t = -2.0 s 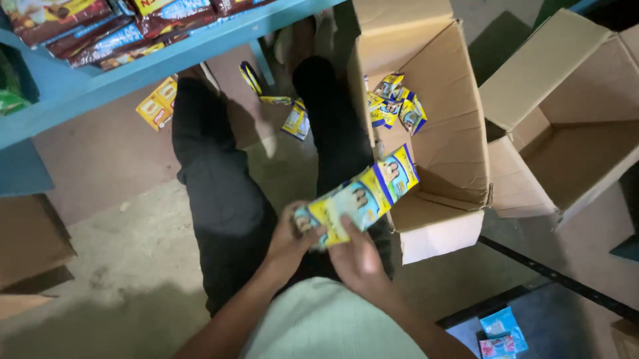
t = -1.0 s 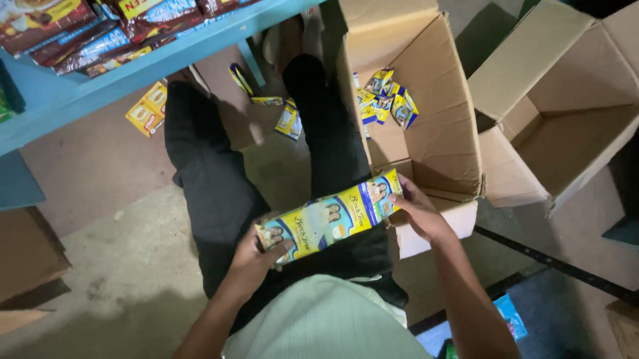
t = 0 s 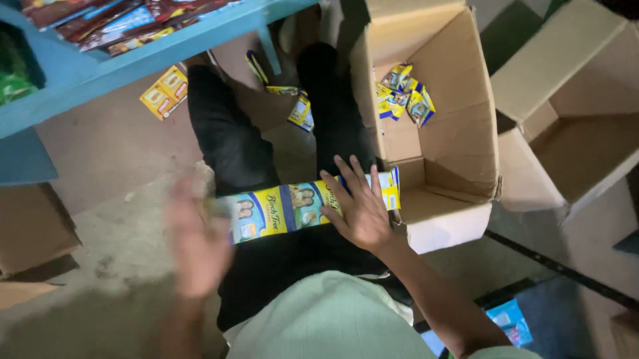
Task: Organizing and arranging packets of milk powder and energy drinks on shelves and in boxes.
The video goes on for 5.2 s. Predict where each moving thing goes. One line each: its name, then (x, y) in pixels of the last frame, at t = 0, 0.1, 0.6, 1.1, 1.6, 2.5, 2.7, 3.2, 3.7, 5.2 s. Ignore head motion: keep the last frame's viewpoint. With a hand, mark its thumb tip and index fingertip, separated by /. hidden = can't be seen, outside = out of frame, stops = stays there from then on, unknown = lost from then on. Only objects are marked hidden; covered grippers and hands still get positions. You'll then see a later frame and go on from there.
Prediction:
long yellow Birch Tree sachet strip: (295, 206) (290, 208) (289, 218) (304, 211) (319, 211) (283, 216) (287, 213) (285, 215) (288, 229) outside
left hand: (224, 216)/(199, 180) (288, 221)/(278, 183) (342, 229)/(347, 177) (356, 233)/(357, 177) (330, 244)/(295, 183) (379, 244)/(372, 190) (379, 238)/(371, 177) (369, 225)/(358, 174) (361, 234)/(356, 189) outside
right hand: (324, 208)/(325, 173) (333, 207)/(331, 172) (398, 195)/(400, 182) (469, 213)/(456, 198) (491, 197)/(469, 188) (377, 153)/(368, 152) (393, 177)/(376, 170) (363, 213)/(356, 199) (366, 226)/(367, 202) outside

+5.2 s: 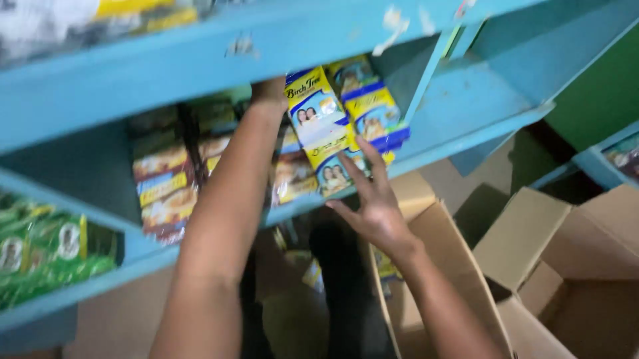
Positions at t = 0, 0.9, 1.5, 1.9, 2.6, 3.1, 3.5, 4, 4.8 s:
long yellow Birch Tree sachet strip: (319, 125) (316, 114) (307, 120) (309, 121) (326, 130) stops
three-sachet yellow Birch Tree strip: hidden hidden hidden hidden (371, 260) (379, 261) (413, 276) (342, 321) (349, 304)
left hand: (277, 41)/(278, 43) (279, 57)/(286, 54) (323, 57)/(318, 49) (317, 54)/(312, 58) (234, 312)/(234, 294) (241, 306)/(244, 290) (290, 314)/(294, 292) (324, 333)/(330, 332) (287, 314)/(293, 308)
right hand: (331, 197)/(342, 154) (317, 164)/(309, 133) (293, 145)/(310, 103) (299, 138)/(315, 98) (376, 268)/(378, 263) (395, 266)/(393, 264) (433, 286)/(427, 284) (380, 316)/(372, 293) (409, 293)/(406, 284)

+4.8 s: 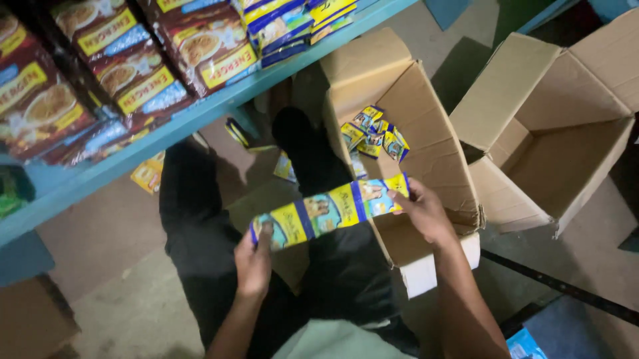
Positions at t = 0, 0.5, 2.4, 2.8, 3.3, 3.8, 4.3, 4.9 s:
three-sachet yellow Birch Tree strip: (329, 210) (332, 217) outside outside outside hidden hidden hidden
folded yellow Birch Tree sachet strip: (394, 144) (394, 144) (394, 144) (378, 138) (381, 165) (386, 185) (272, 237) (216, 259)
left hand: (266, 228)/(271, 221) (286, 211)/(288, 203) unknown
right hand: (391, 193)/(388, 184) (367, 237)/(366, 229) (403, 86)/(403, 74) (387, 151)/(390, 138) (388, 186)/(391, 180) (404, 189)/(396, 179) (284, 227)/(276, 204) (272, 265)/(263, 247)

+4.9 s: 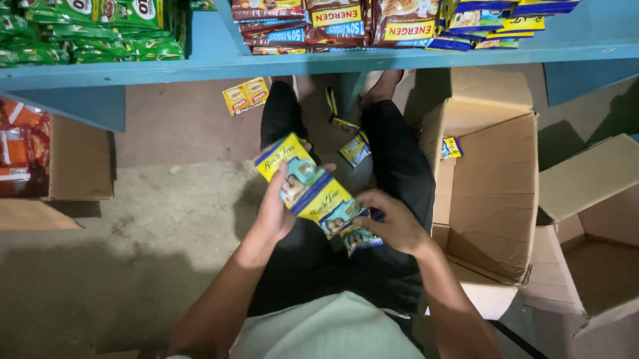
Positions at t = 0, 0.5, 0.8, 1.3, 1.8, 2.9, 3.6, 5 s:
folded yellow Birch Tree sachet strip: (318, 194) (420, 198) (393, 177) (347, 174) (301, 203) (299, 214) (288, 200) (290, 187)
left hand: (285, 165)/(310, 150) (377, 232)/(368, 193) (393, 200)/(388, 175) (326, 146)/(328, 137) (280, 176)/(251, 147) (276, 151)/(263, 133) (296, 181)/(284, 152) (285, 182)/(247, 161)
right hand: (358, 224)/(356, 206) (456, 203)/(474, 190) (410, 187)/(449, 161) (348, 209)/(351, 187) (306, 221)/(310, 215) (335, 250)/(334, 243) (331, 241)/(327, 216) (346, 222)/(342, 201)

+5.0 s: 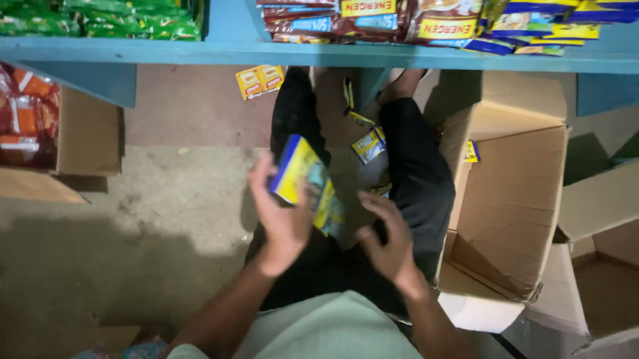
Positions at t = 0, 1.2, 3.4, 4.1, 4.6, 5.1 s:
folded yellow Birch Tree sachet strip: (308, 186) (429, 186) outside stops
two-sachet yellow Birch Tree strip: (470, 152) (470, 152) (470, 152) (446, 168) (449, 163) (438, 163)
left hand: (302, 180)/(263, 156) (428, 179)/(426, 168) unknown
right hand: (362, 227)/(360, 205) (424, 221)/(423, 201) outside (419, 181)/(428, 174) (419, 182)/(419, 181) (423, 171)/(418, 176)

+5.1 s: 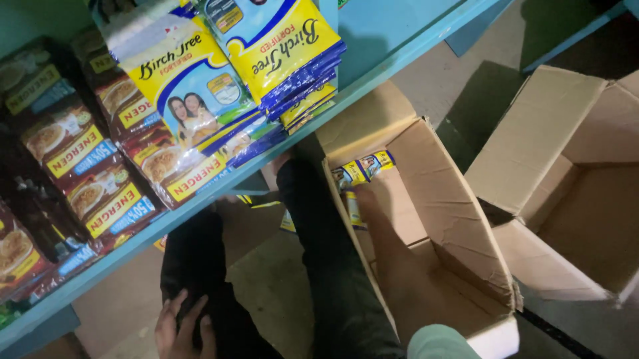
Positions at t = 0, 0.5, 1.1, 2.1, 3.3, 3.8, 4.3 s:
two-sachet yellow Birch Tree strip: (362, 170) (370, 177) (389, 198) outside (232, 321) (218, 300) (189, 301)
single yellow Birch Tree sachet: hidden hidden hidden hidden (259, 341) (227, 327) (242, 313)
left hand: (204, 318)/(202, 299) (213, 326)/(209, 304) (205, 344)/(194, 328) outside (187, 309)/(226, 298) (191, 322)/(214, 302) (176, 350)/(181, 329)
right hand: (353, 188)/(353, 194) (361, 179)/(360, 175) (373, 213)/(370, 210) outside (260, 335)/(254, 316) (221, 322)/(226, 298) (242, 307)/(240, 295)

